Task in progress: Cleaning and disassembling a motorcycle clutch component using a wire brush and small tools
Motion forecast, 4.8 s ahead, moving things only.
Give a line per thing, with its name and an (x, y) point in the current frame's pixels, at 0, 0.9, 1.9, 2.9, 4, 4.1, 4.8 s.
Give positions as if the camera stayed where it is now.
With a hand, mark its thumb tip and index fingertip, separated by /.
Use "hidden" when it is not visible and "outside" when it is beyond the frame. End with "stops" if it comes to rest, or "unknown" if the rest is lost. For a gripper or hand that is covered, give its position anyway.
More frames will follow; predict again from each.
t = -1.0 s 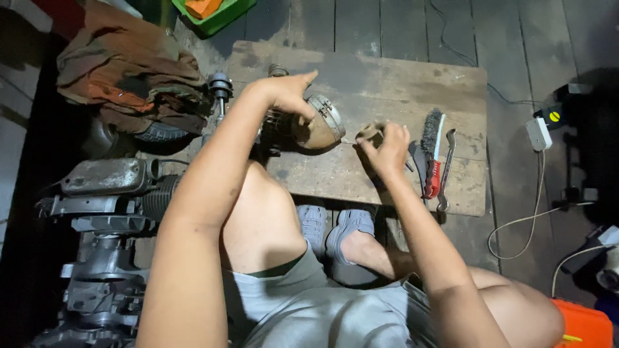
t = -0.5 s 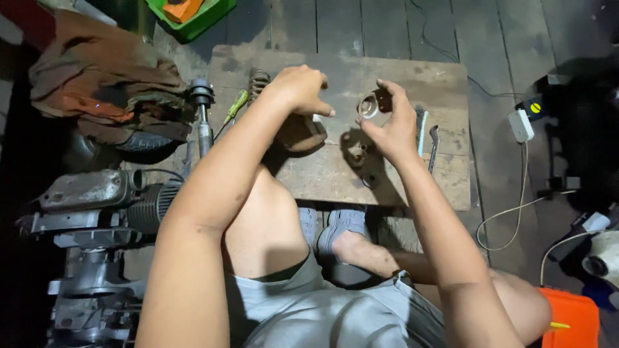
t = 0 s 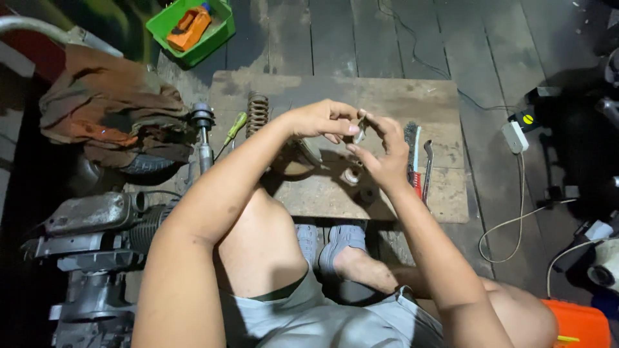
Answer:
small metal cup-shaped part: (356, 128) (330, 178) (326, 166) (306, 102) (329, 104) (329, 103) (341, 123)
dome-shaped metal housing with wire: (298, 156) (317, 203) (317, 198) (326, 127) (333, 144) (328, 146) (321, 145)
left hand: (356, 128)/(358, 125) (323, 195)/(324, 177) (323, 177)/(325, 163) (322, 113)/(314, 103) (342, 117)/(337, 94) (339, 117)/(336, 96) (348, 142)/(357, 112)
right hand: (345, 146)/(368, 115) (342, 197)/(345, 183) (326, 218)/(349, 180) (321, 139)/(353, 96) (353, 154)/(361, 148) (346, 159)/(356, 148) (385, 175)/(389, 163)

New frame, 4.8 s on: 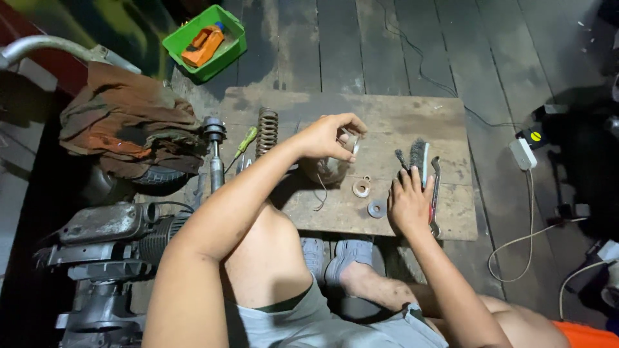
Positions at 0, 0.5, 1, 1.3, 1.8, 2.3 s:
small metal cup-shaped part: (348, 141) (347, 143) (346, 143) (349, 146) (357, 147) (369, 175)
small thin black brush: (401, 160) (401, 160) (401, 160) (401, 160) (393, 168) (392, 186)
left hand: (355, 160)/(364, 130) (352, 160)/(358, 134) (351, 159)/(358, 133) (352, 163)/(362, 137) (358, 165)/(366, 138) (368, 192)/(371, 171)
right hand: (392, 192)/(396, 180) (361, 201)/(363, 183) (380, 191)/(382, 182) (397, 176)/(406, 162) (387, 171)/(392, 165) (383, 190)/(385, 182)

